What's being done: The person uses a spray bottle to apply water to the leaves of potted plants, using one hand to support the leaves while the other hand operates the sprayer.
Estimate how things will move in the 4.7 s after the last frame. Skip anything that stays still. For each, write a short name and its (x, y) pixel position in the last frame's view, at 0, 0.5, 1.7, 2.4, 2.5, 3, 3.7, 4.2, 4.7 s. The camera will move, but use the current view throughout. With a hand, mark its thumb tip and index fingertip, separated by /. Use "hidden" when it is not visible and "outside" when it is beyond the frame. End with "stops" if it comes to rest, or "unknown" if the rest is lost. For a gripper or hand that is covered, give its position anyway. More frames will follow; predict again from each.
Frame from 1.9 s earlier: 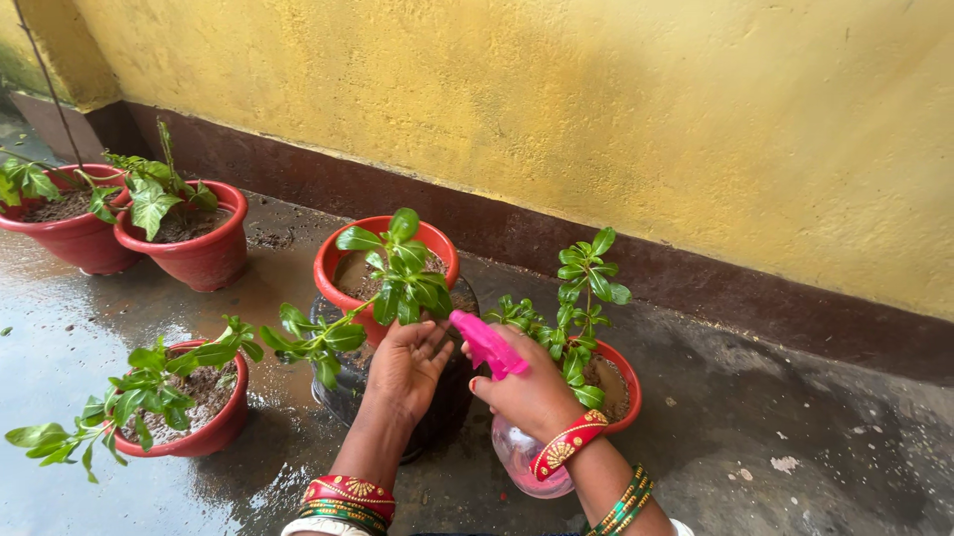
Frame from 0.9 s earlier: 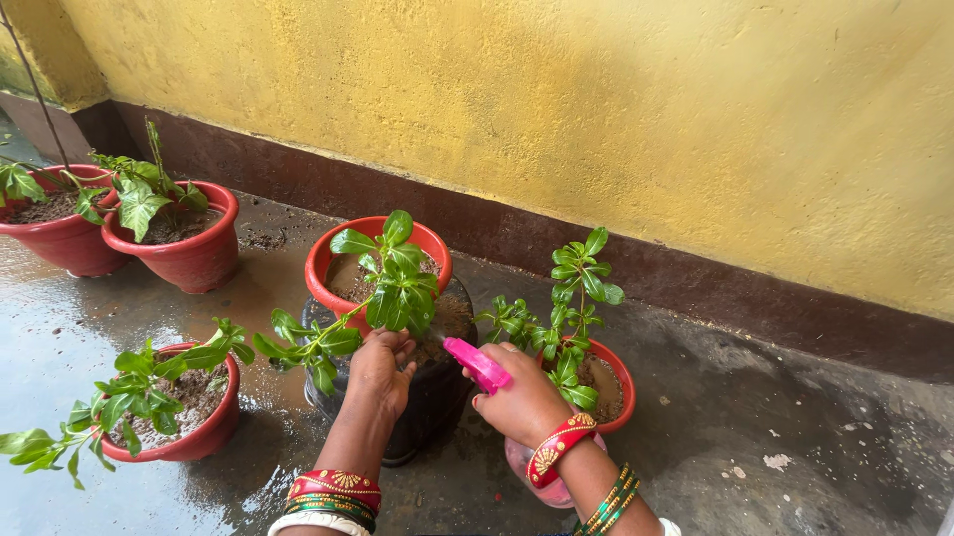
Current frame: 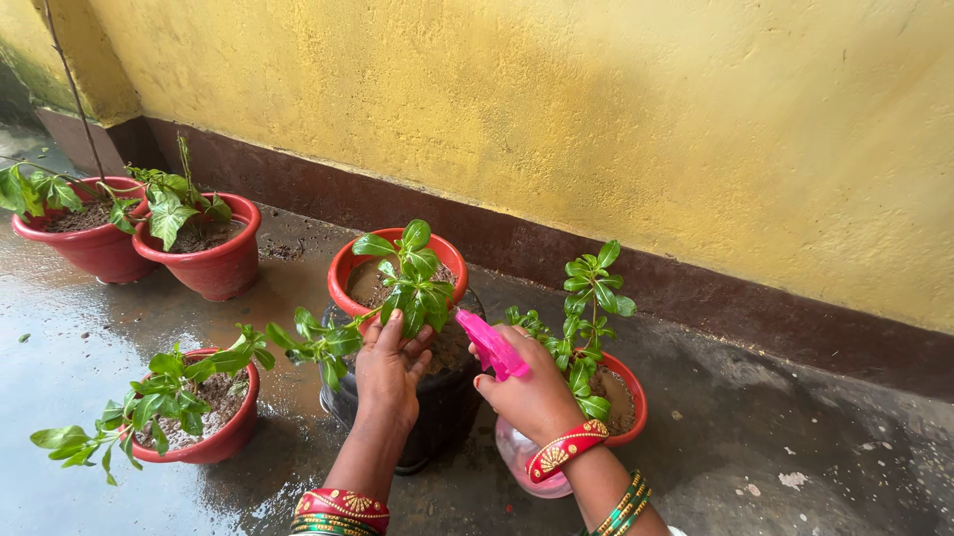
pink spray bottle: (520, 414) (523, 423) (529, 430) (474, 427) (473, 425) (470, 424) (476, 427) (465, 427) (479, 434)
left hand: (388, 313)/(397, 307) (398, 313)/(403, 308) (409, 344)/(379, 302) (265, 324)/(304, 311) (271, 319)/(314, 305) (347, 305)/(359, 286) (385, 311)/(375, 290) (370, 311)/(363, 294) (370, 322)/(367, 303)
right hand: (479, 379)/(478, 347) (475, 389)/(473, 363) (484, 387)/(487, 342) (429, 397)/(428, 344) (428, 395)/(427, 349) (425, 396)/(426, 345) (432, 399)/(433, 344) (420, 394)/(423, 349) (429, 400)/(428, 362)

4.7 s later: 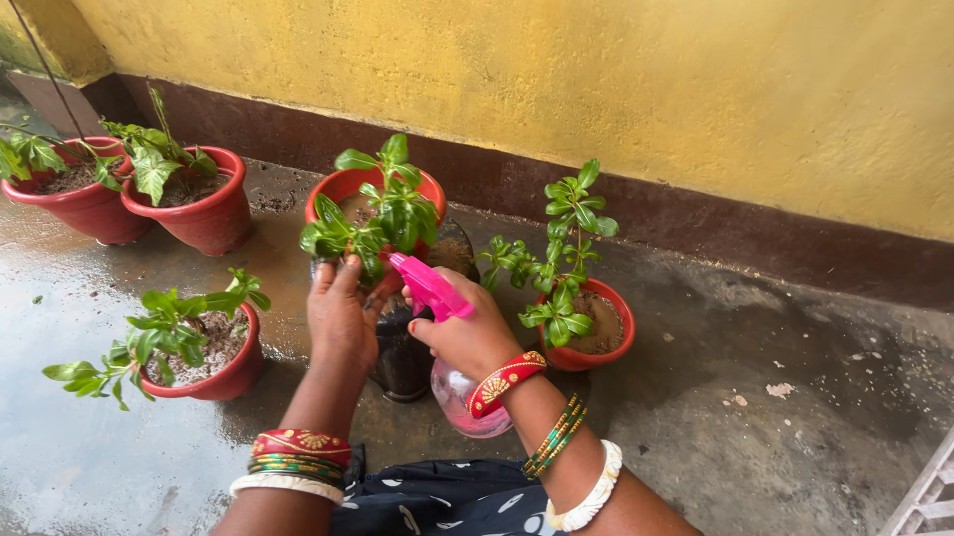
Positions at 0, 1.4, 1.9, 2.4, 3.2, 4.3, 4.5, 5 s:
pink spray bottle: (461, 356) (442, 361) (451, 347) (440, 338) (431, 339) (450, 338) stops
left hand: (353, 259)/(349, 243) (309, 261)/(345, 251) (302, 250)/(312, 246) (273, 250)/(301, 230) (281, 238)/(323, 234) (277, 245)/(332, 228) stops
right hand: (410, 326)/(408, 291) (401, 334)/(389, 296) (404, 327)/(395, 284) (397, 320)/(392, 276) (379, 317)/(379, 269) (402, 311)/(393, 277) (390, 319)/(385, 275) (390, 317)/(382, 280)

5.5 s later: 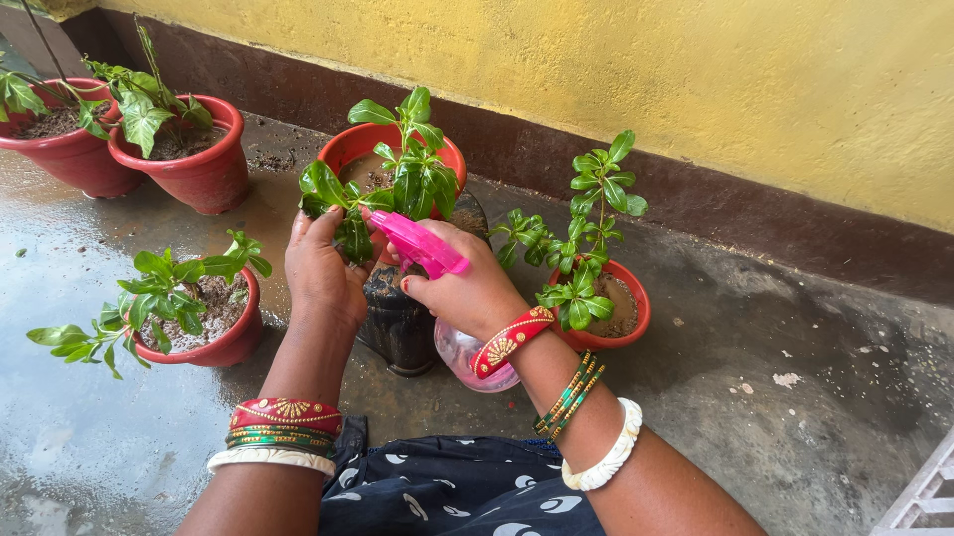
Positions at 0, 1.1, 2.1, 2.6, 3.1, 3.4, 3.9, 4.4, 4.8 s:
left hand: (333, 211)/(332, 198) (362, 221)/(341, 196) (353, 219)/(345, 202) (341, 219)/(336, 201) (339, 209)/(337, 212) (345, 216)/(342, 213) (310, 216)/(324, 215) (346, 242)/(323, 204) (346, 240)/(330, 205)
right hand: (405, 283)/(396, 244) (399, 278)/(396, 219) (406, 286)/(395, 253) (394, 283)/(386, 240) (396, 283)/(390, 230) (407, 283)/(395, 243) (397, 285)/(391, 241) (398, 280)/(398, 227) (398, 280)/(386, 242)

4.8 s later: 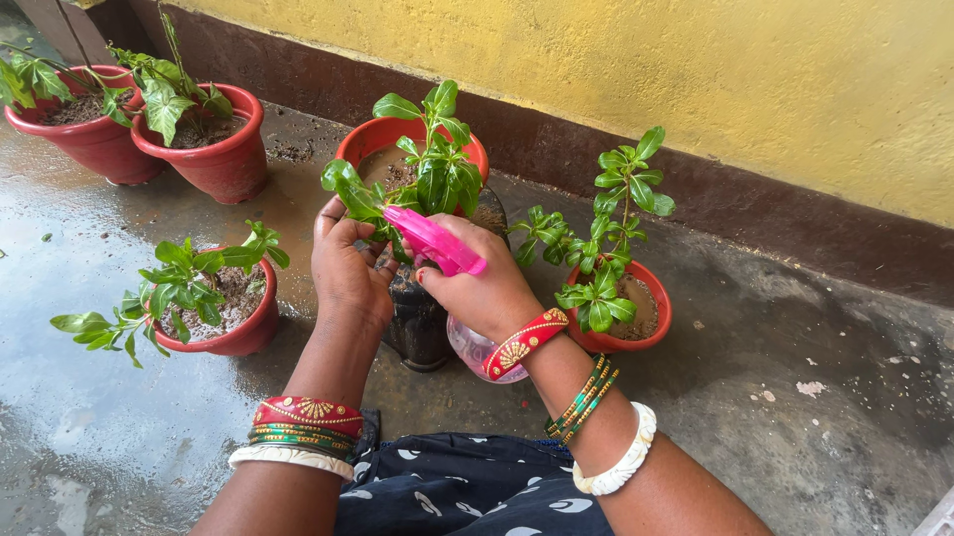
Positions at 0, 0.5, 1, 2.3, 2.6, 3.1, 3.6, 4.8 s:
pink spray bottle: (473, 305) (470, 301) (471, 301) (473, 304) (471, 310) (476, 316) (487, 304) (394, 274)
left hand: (365, 231)/(349, 194) (367, 231)/(358, 194) (368, 229)/(361, 198) (311, 201)/(355, 193) (297, 214)/(332, 214) (361, 240)/(331, 219) (429, 276)/(356, 227) (409, 250)/(357, 197)
right hand: (417, 273)/(407, 234) (419, 274)/(419, 226) (415, 272)/(419, 220) (413, 275)/(411, 227) (408, 275)/(401, 229) (415, 280)/(410, 237) (435, 263)/(447, 220) (431, 223)/(403, 226)

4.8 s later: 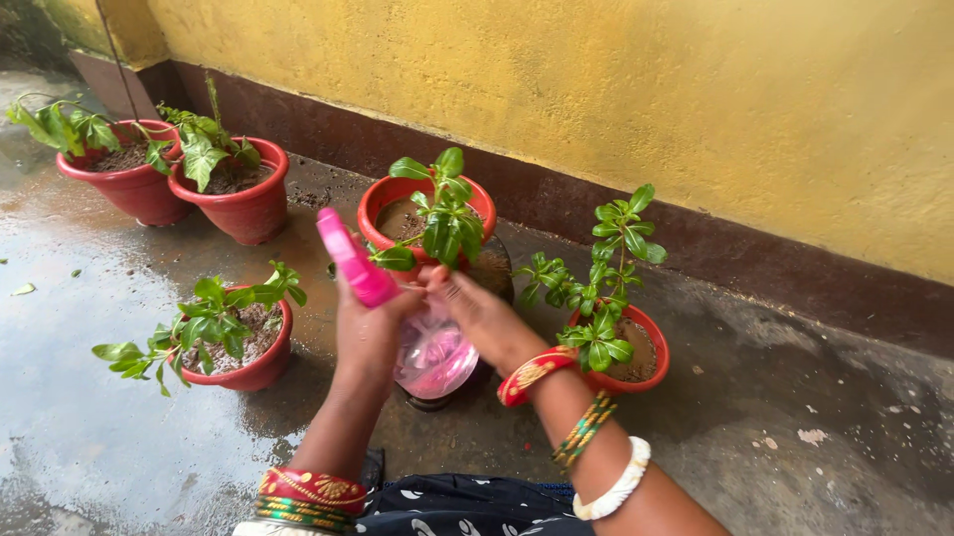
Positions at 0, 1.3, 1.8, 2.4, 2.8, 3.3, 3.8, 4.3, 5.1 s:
pink spray bottle: (405, 316) (431, 369) (436, 359) (423, 350) (426, 359) (428, 357) (424, 358) (433, 364) (434, 372)
left hand: (419, 294)/(374, 246) (471, 325)/(429, 291) (469, 319)/(438, 284) (453, 302)/(430, 280) (463, 316)/(442, 295) (463, 306)/(436, 291) (462, 305)/(436, 295) (476, 318)/(456, 298) (472, 320)/(446, 314)
right hand: (440, 271)/(415, 272) (489, 228)/(470, 235) (483, 230)/(452, 250) (493, 208)/(457, 210) (499, 207)/(467, 210) (497, 207)/(458, 211) (498, 206)/(455, 210) (503, 207)/(474, 205) (520, 205)/(497, 205)

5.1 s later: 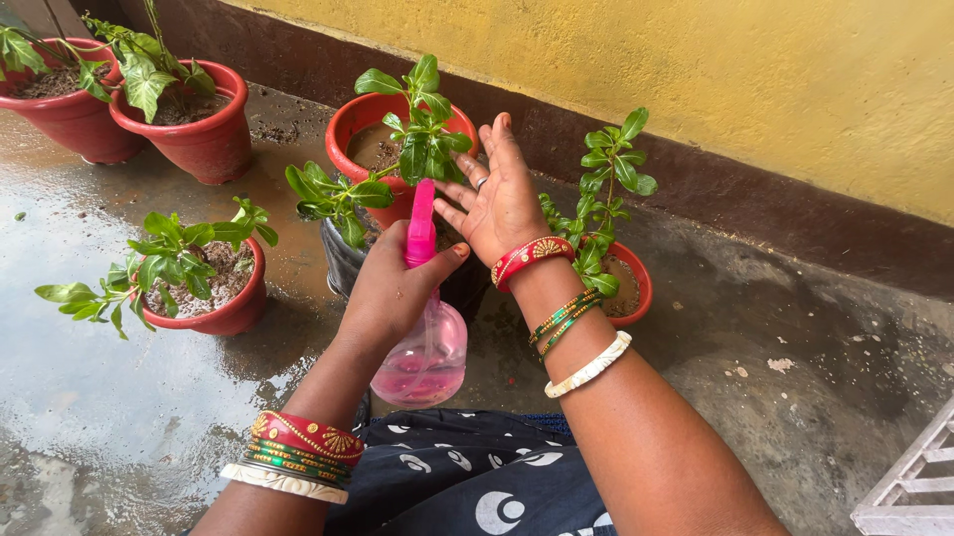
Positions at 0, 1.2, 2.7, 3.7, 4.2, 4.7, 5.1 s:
pink spray bottle: (420, 308) (405, 300) (412, 306) (404, 297) (402, 299) (402, 301) (413, 310)
left hand: (461, 253)/(432, 248) (441, 238)/(419, 216) (450, 251)/(429, 229) (435, 241)/(413, 211) (432, 248)/(406, 221) (432, 256)/(409, 225) (443, 265)/(419, 232)
right hand: (513, 122)/(485, 130) (504, 125)/(467, 127) (486, 130)/(454, 127) (513, 117)/(450, 123) stops

